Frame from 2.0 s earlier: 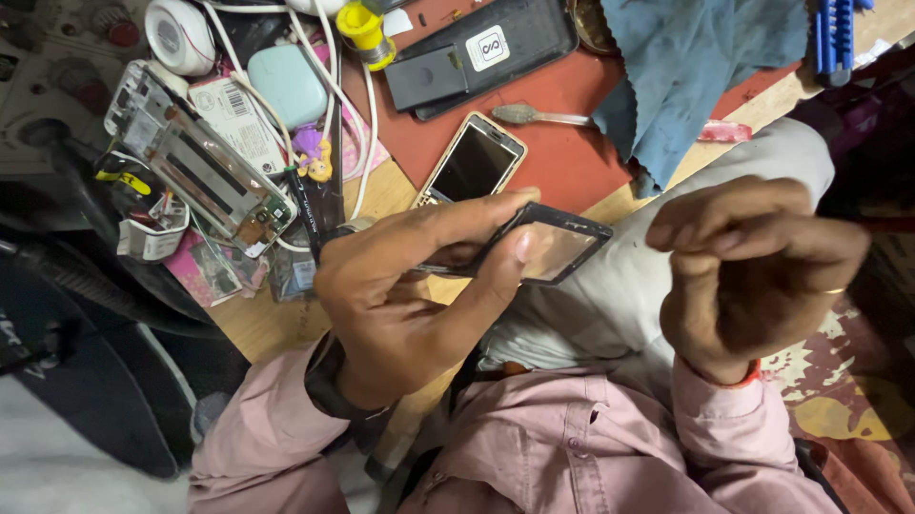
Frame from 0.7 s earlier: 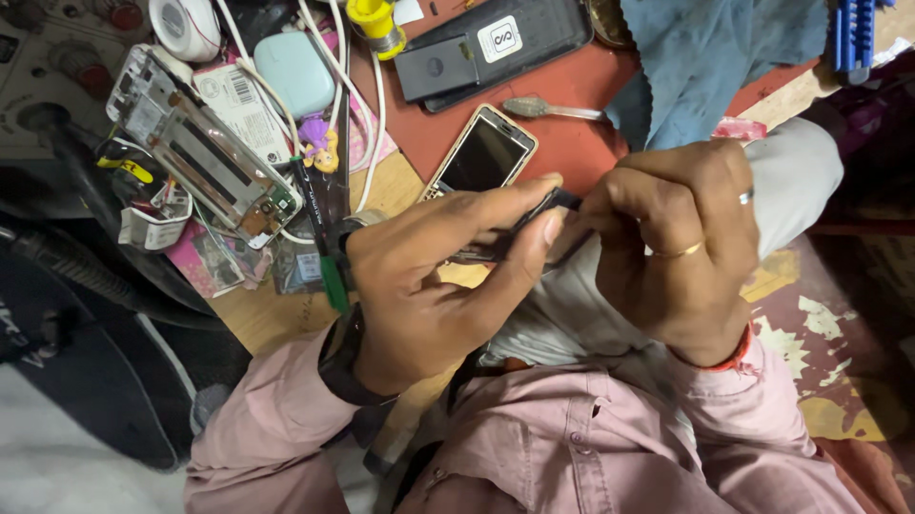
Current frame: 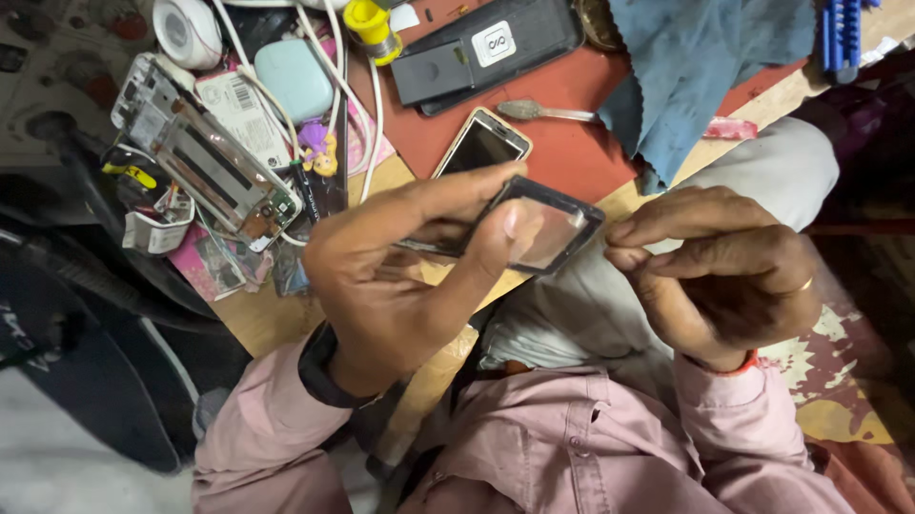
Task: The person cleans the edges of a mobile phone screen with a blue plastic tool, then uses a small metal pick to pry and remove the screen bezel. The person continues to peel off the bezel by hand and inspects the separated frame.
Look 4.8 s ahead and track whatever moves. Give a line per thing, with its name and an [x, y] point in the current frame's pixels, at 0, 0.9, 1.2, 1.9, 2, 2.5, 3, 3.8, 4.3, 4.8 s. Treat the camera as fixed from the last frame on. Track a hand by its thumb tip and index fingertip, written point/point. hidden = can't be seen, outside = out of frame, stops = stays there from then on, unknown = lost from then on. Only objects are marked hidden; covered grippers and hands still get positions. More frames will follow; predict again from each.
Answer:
black-framed clear phone screen glass: [538, 226] [446, 167] [505, 207] [514, 203] [516, 206] [516, 204] [540, 219] [542, 235] [541, 232] [505, 205]
thin metal pick: [436, 248] [338, 211] [400, 237] [420, 236] [422, 237] [424, 235] [442, 240] [450, 248] [451, 256] [394, 236]
left hand: [505, 221]/[497, 179] [479, 158]/[490, 126] [501, 199]/[509, 166] [524, 195]/[527, 162] [526, 197]/[529, 164] [528, 198]/[530, 165] [534, 197]/[561, 181] [541, 208]/[571, 199] [537, 213]/[559, 199] [475, 169]/[515, 149]
right hand: [630, 243]/[675, 243] [616, 243]/[641, 248] [591, 288]/[611, 284] [601, 293]/[577, 269] [606, 297]/[576, 269] [598, 304]/[574, 277] [610, 275]/[674, 280] [613, 224]/[658, 259] [618, 253]/[649, 266] [611, 289]/[678, 291]

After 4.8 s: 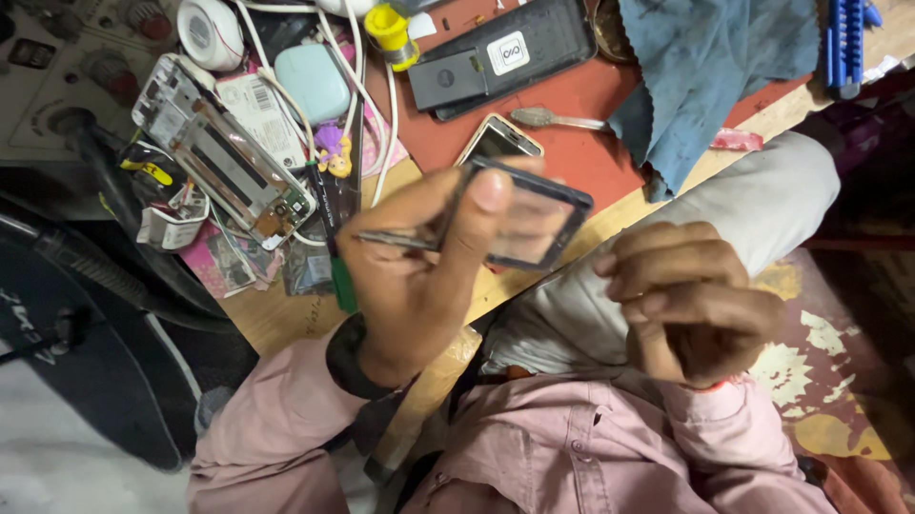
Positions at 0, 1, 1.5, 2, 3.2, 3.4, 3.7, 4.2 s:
black-framed clear phone screen glass: [518, 214] [528, 232] [565, 269] [658, 292] [607, 236] [607, 238] [611, 246] [611, 249]
thin metal pick: [409, 241] [424, 267] [474, 284] [536, 317] [582, 285] [584, 292] stops
left hand: [491, 178]/[528, 160] [520, 213]/[538, 193] [568, 261]/[572, 217] [619, 310]/[635, 269] [592, 220]/[603, 191] [592, 223]/[599, 193] [592, 232]/[604, 202] [594, 236]/[601, 206]
right hand: [617, 298]/[684, 302] [602, 332]/[577, 305] [642, 289]/[673, 255] [711, 252]/[760, 233] [655, 192]/[673, 215] [663, 194]/[672, 215] [660, 207]/[677, 220] [655, 207]/[683, 211]

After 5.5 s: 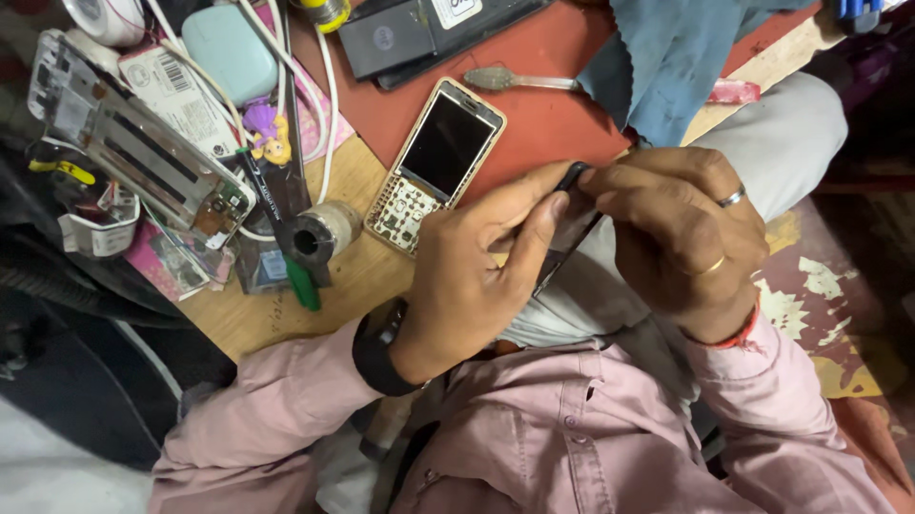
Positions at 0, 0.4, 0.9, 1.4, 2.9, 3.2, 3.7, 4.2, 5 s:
black-framed clear phone screen glass: [569, 218] [574, 221] [576, 227] [575, 229] [577, 235] [573, 235] [570, 241] [581, 234] [585, 243]
thin metal pick: [552, 273] [556, 269] [556, 282] [554, 284] [556, 283] [555, 294] [550, 302] [559, 288] [561, 292]
left hand: [553, 204]/[562, 162] [560, 206]/[567, 167] [559, 208]/[568, 167] [558, 211]/[566, 168] [562, 216]/[574, 175] [556, 215]/[569, 173] [559, 220]/[567, 181] [564, 224]/[575, 184] [580, 228]/[586, 197]
right hand: [626, 174]/[628, 191] [628, 179]/[651, 198] [628, 190]/[648, 193] [631, 180]/[659, 203] [608, 189]/[670, 191] [622, 178]/[599, 181] [600, 190]/[599, 181] [616, 207]/[618, 192] [617, 189]/[624, 199]

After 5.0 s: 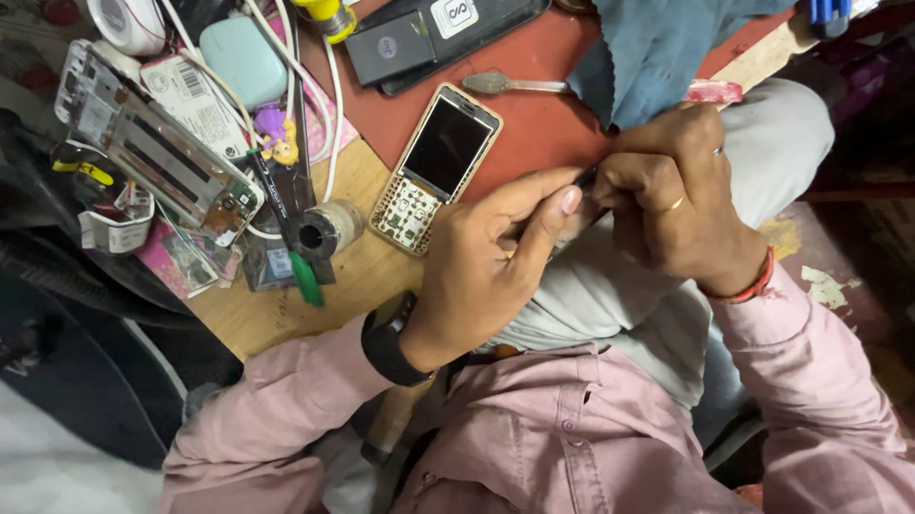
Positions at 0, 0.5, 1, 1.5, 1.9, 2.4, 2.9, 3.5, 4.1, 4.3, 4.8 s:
black-framed clear phone screen glass: [578, 217] [582, 217] [589, 205] [578, 203] [574, 204] [575, 211] [563, 218] [598, 208] stops
thin metal pick: [555, 262] [556, 264] [557, 281] [550, 279] [547, 278] [543, 265] [532, 254] [519, 242] stops
right hand: [607, 169]/[613, 175] [609, 205]/[619, 208] [616, 229]/[621, 248] [641, 281]/[654, 273] [602, 253]/[632, 242] [568, 235]/[568, 237] [574, 242]/[580, 230] [642, 218]/[706, 199] [607, 219]/[636, 233] [612, 231]/[617, 241] [612, 222]/[636, 235]

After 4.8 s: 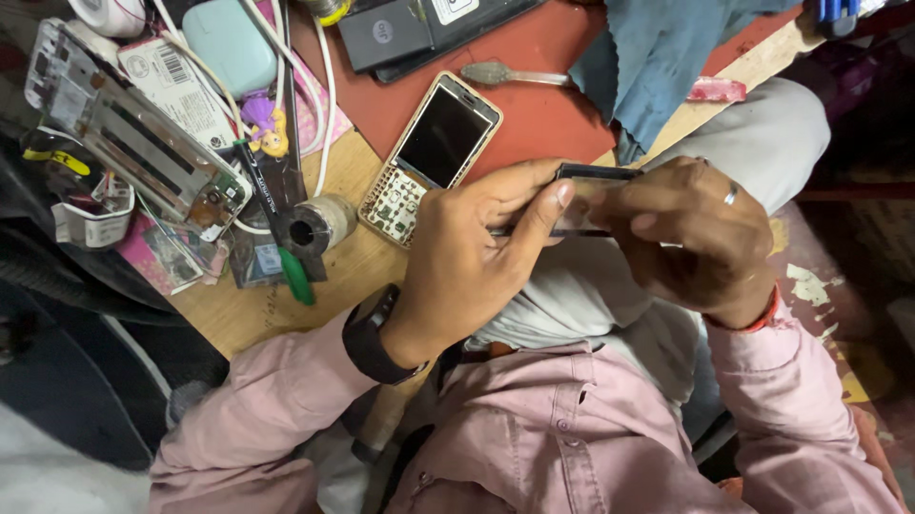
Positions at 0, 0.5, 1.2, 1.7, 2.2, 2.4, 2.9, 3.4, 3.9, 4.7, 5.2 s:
black-framed clear phone screen glass: [596, 200] [594, 201] [595, 205] [592, 208] [589, 223] [588, 225] [580, 215] [589, 218] [566, 208] [582, 237] [594, 268]
thin metal pick: [520, 231] [522, 233] [521, 237] [526, 235] [523, 241] [524, 242] [514, 232] [518, 236] [493, 241] [508, 268] [504, 270]
left hand: [561, 189]/[571, 166] [563, 193]/[570, 168] [562, 195]/[571, 174] [567, 199]/[573, 177] [574, 203]/[574, 186] [572, 202]/[574, 189] [564, 193]/[574, 174] [566, 200]/[581, 180] [546, 202]/[545, 169] [573, 243]/[574, 197] [575, 261]/[598, 223]
right hand: [611, 210]/[637, 223] [609, 207]/[642, 200] [628, 202]/[629, 222] [617, 209]/[599, 201] [617, 233]/[612, 224] [620, 239]/[621, 238] [681, 246]/[704, 246] [638, 246]/[676, 248] [587, 269]/[582, 265] [599, 234]/[606, 250] [652, 277]/[671, 287]

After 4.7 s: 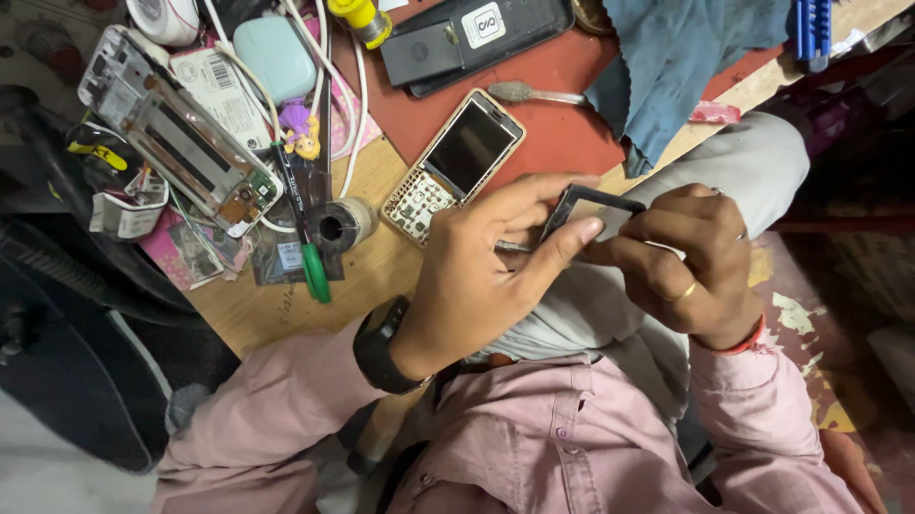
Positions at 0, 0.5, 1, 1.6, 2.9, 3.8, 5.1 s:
black-framed clear phone screen glass: [590, 226] [601, 254] [603, 244] [586, 223] [588, 227] [590, 233] [593, 285]
thin metal pick: [523, 250] [519, 252] [515, 252] [499, 246] [495, 246] [496, 252] [530, 279]
left hand: [585, 226]/[586, 186] [587, 241]/[606, 210] [581, 238]/[601, 200] [570, 222]/[577, 180] [560, 224]/[572, 190] [563, 226]/[571, 193] [603, 298]/[627, 264]
right hand: [603, 229]/[613, 239] [654, 265]/[671, 276] [712, 265]/[700, 255] [694, 253]/[721, 250] [550, 292]/[527, 263] [576, 285]/[566, 259] [656, 355]/[777, 296]

